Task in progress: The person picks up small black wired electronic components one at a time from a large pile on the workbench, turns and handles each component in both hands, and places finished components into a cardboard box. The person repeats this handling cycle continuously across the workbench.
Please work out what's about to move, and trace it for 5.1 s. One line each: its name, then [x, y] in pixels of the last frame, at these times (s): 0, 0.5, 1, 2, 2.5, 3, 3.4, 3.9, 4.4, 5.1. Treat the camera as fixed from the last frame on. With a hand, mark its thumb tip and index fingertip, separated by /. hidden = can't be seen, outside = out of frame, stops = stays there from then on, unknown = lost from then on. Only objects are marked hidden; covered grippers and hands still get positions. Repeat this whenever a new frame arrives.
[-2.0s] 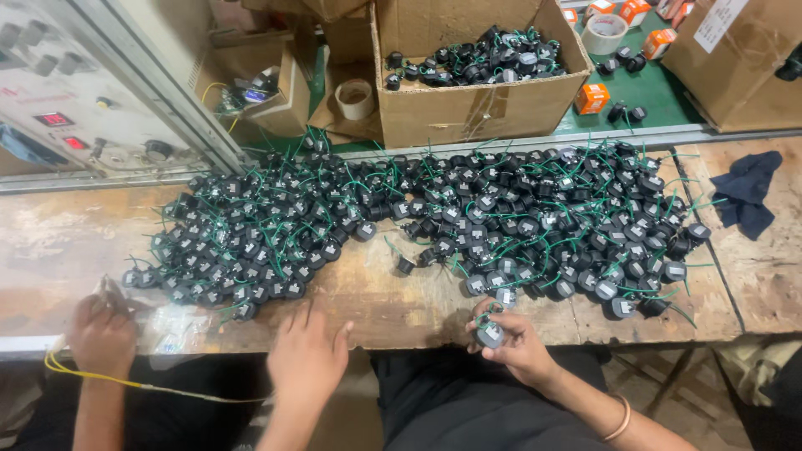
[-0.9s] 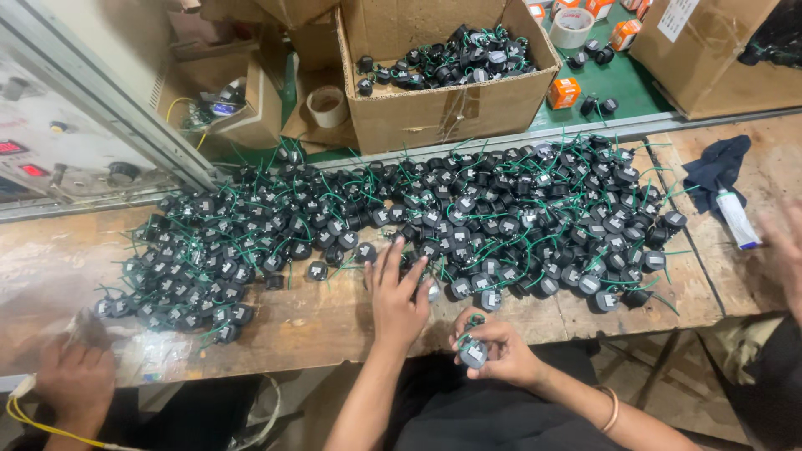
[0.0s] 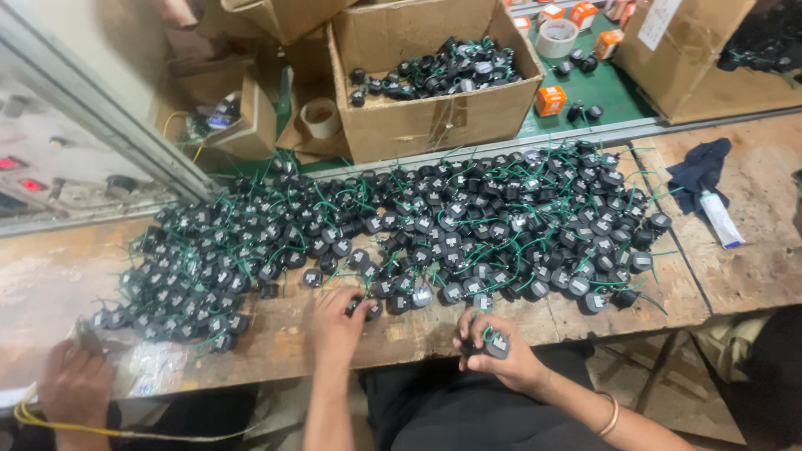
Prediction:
bunch of black wired components: [487, 343] [478, 343] [458, 344] [452, 317] [463, 321] [473, 255] [471, 64] hidden hidden hidden
black component with green wire: [356, 308] [339, 340] [440, 338] [447, 312] [459, 317] [470, 251] hidden hidden hidden hidden
black component with green wire: [372, 309] [372, 309] [372, 309] [409, 324] [441, 341] [462, 281] hidden hidden hidden hidden
black component with green wire: hidden hidden hidden hidden hidden hidden [385, 298] [373, 296] [474, 350] [490, 345]
left hand: [370, 302]/[357, 294] [358, 327]/[355, 321] [428, 342]/[426, 335] [399, 319]/[405, 319] [434, 344]/[427, 334] [371, 301]/[370, 303] [397, 297]/[388, 288] [380, 287]/[375, 281] [465, 333]/[474, 327] [409, 294]/[396, 289]
right hand: [470, 366]/[479, 349] [459, 361]/[446, 317] [438, 363]/[438, 342] [450, 334]/[439, 306] [453, 341]/[448, 314] [463, 276]/[457, 249] [466, 50]/[475, 25] [475, 317]/[448, 275] [470, 367]/[458, 342] [475, 363]/[472, 339]

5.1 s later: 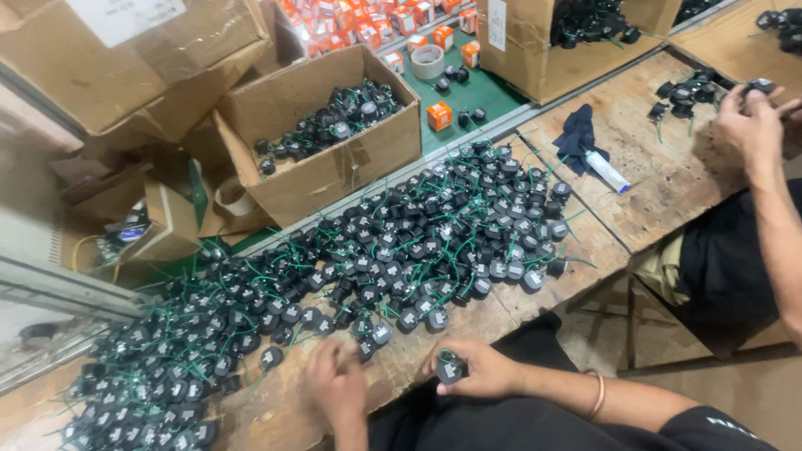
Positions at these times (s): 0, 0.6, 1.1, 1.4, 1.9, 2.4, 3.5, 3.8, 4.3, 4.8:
black component with green wire: [449, 368] [448, 371] [457, 370] [463, 361] [457, 362] hidden hidden hidden hidden hidden
black component with green wire: [351, 356] [418, 374] [442, 376] [450, 359] [450, 362] [447, 360] hidden hidden hidden hidden
bunch of black wired components: hidden hidden hidden hidden [335, 350] [434, 357] [452, 357] [464, 350] [470, 342] [474, 369]
black component with green wire: hidden hidden hidden hidden hidden hidden [350, 317] [345, 334] [369, 355] [455, 377]
left hand: [359, 345]/[345, 344] [404, 371]/[405, 364] [438, 366]/[421, 366] [355, 339]/[348, 341] [333, 351]/[335, 337] [420, 359]/[425, 349] [374, 330]/[355, 317] [357, 335]/[331, 324] [367, 350]/[362, 340] [447, 368]/[448, 355]
right hand: [439, 392]/[430, 369] [446, 397]/[422, 350] [445, 387]/[436, 365] [444, 381]/[436, 357] [443, 376]/[422, 356] [447, 385]/[435, 364] [442, 385]/[441, 370] [448, 380]/[455, 361] [460, 362]/[439, 339] [462, 403]/[450, 367]

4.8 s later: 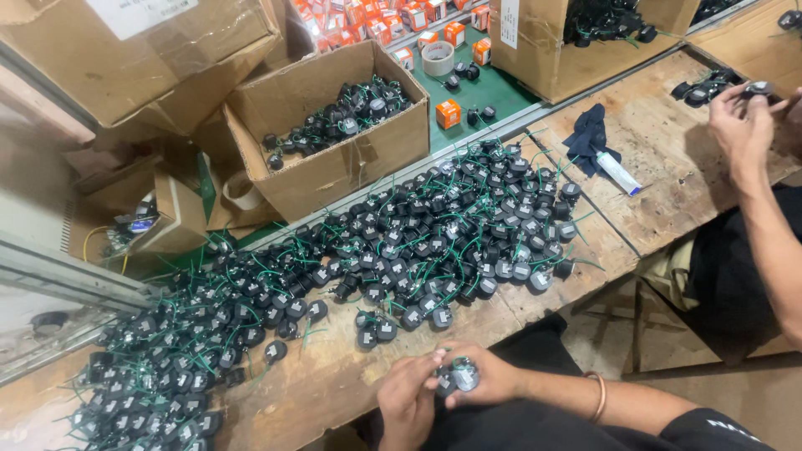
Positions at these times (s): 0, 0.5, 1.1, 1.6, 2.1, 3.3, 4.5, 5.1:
bunch of black wired components: [464, 373] [461, 379] [454, 381] [456, 350] [458, 338] [447, 336] [444, 333] [441, 341]
black component with green wire: [444, 381] [438, 387] [439, 382] [443, 350] [450, 333] hidden hidden hidden
black component with green wire: [367, 338] [367, 338] [367, 338] [364, 338] [348, 344] [437, 341] [432, 338] [439, 332]
black component with green wire: [366, 321] [366, 321] [366, 321] [367, 323] [342, 324] [340, 316] [331, 348] [426, 358]
left hand: [435, 372]/[436, 359] [434, 379]/[419, 380] [435, 374]/[418, 384] [373, 334]/[353, 315] [341, 336]/[337, 323] [333, 342]/[316, 335] [347, 345]/[326, 339] [412, 343]/[408, 331]
right hand: [451, 406]/[440, 370] [443, 414]/[434, 384] [436, 394]/[426, 376] [445, 368]/[433, 344] [456, 347]/[440, 330] [454, 336]/[434, 322] [453, 338]/[434, 316] [441, 364]/[429, 331]

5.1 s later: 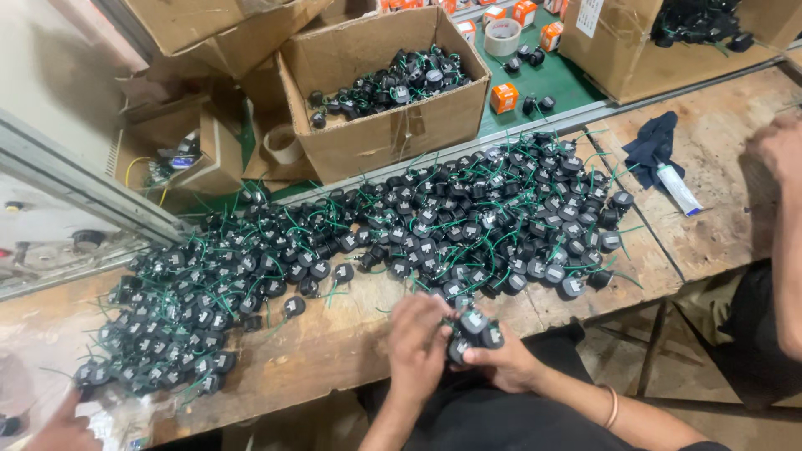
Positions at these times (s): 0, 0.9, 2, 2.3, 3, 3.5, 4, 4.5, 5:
bunch of black wired components: [474, 332] [479, 278] hidden hidden hidden hidden hidden hidden hidden
black component with green wire: [472, 322] [476, 272] hidden hidden hidden hidden hidden hidden hidden
black component with green wire: [456, 347] [467, 287] hidden hidden hidden hidden hidden hidden hidden
black component with green wire: [408, 309] [408, 309] [448, 349] [446, 363] [396, 116] hidden hidden hidden hidden
left hand: [445, 328]/[444, 315] [362, 324]/[360, 322] [432, 327]/[435, 322] [448, 350]/[430, 349] [396, 297]/[382, 277] [387, 287]/[379, 274] [381, 262]/[374, 253] [368, 272]/[350, 255] [362, 284]/[342, 272]
right hand: [468, 356]/[459, 318] [462, 309]/[462, 262] [438, 369]/[431, 361] [439, 378]/[432, 361] [389, 128]/[386, 98] [492, 43]/[496, 23] [501, 51]/[494, 40] [413, 13]/[402, 6] [426, 310]/[416, 306]

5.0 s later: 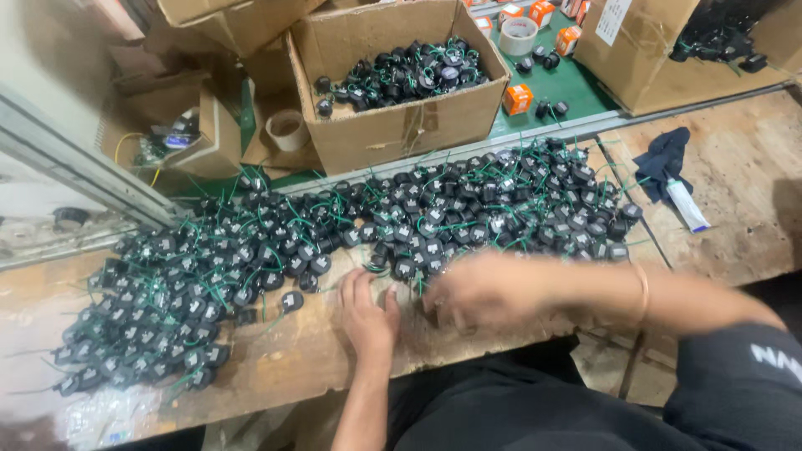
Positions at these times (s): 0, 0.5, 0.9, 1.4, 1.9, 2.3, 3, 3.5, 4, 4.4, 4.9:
bunch of black wired components: hidden [430, 340] [459, 338] [462, 354] [469, 359] [463, 347] [458, 362] [472, 342] [466, 340] [467, 355] [464, 375]
black component with green wire: hidden hidden [411, 273] [411, 273] [410, 285] [378, 318] [450, 361] [472, 342] [468, 340] hidden hidden
black component with green wire: hidden hidden hidden hidden hidden [385, 271] [385, 271] [385, 271] [362, 297] [453, 353] [451, 376]
left hand: [391, 288]/[371, 274] [412, 332]/[418, 324] [455, 348]/[446, 339] [422, 304]/[410, 291] [436, 311]/[416, 287] [376, 322]/[379, 313] [448, 350]/[435, 346] [403, 306]/[395, 298] [369, 301]/[360, 287] [446, 342]/[455, 335] [444, 370]/[447, 355]
right hand: [473, 322]/[463, 317] [450, 362]/[437, 309] [458, 355]/[448, 329] [455, 371]/[445, 340] [464, 369]/[450, 356] [458, 365]/[442, 327] [443, 382]/[440, 352] [452, 358]/[449, 313] [452, 352]/[437, 322] [452, 374]/[446, 340] [453, 395]/[441, 365]

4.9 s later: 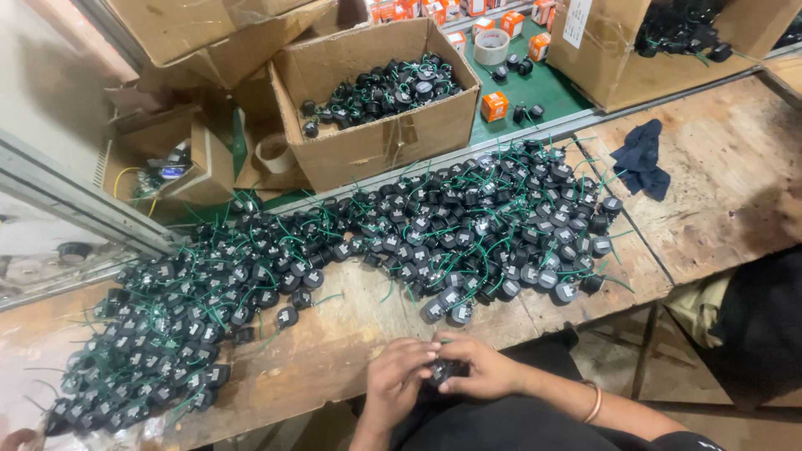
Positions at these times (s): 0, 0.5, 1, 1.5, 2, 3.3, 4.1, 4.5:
bunch of black wired components: [451, 370] [443, 367] [462, 353] [468, 349] [458, 353] [467, 333] stops
black component with green wire: [439, 371] [432, 367] [462, 353] [471, 349] [460, 353] hidden hidden hidden
black component with green wire: hidden hidden [365, 261] [353, 310] [441, 351] [462, 328] [461, 322] [455, 329]
black component with green wire: hidden hidden hidden [387, 280] [387, 280] [364, 313] [442, 346] [438, 358]
left hand: [431, 365]/[431, 350] [433, 373]/[417, 354] [385, 275]/[366, 257] [359, 312]/[340, 301] [441, 335]/[439, 328] [368, 314]/[358, 296] [416, 338]/[418, 331] [436, 347]/[413, 340]
right hand: [444, 390]/[431, 362] [440, 388]/[432, 368] [439, 379]/[446, 356] [447, 375]/[449, 353] [437, 375]/[432, 339] [469, 345]/[450, 319] [456, 340]/[449, 318] [450, 353]/[442, 327]

